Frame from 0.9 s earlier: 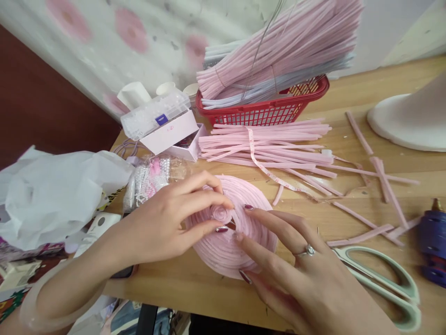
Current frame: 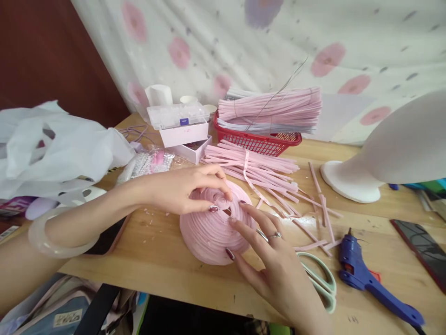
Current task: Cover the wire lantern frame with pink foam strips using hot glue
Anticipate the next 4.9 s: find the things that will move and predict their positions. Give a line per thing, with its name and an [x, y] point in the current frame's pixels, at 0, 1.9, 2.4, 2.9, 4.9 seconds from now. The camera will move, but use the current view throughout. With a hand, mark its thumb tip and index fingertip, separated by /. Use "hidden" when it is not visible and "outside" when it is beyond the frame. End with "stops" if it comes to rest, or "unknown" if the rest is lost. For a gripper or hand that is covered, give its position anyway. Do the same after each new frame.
blue hot glue gun: [362, 274] hidden [329, 234] [341, 234] [297, 210]
longer pink foam strip: [333, 245] hidden [317, 245] [305, 213] hidden
left hand: [214, 204]/[230, 203] [160, 237]/[165, 241] unknown

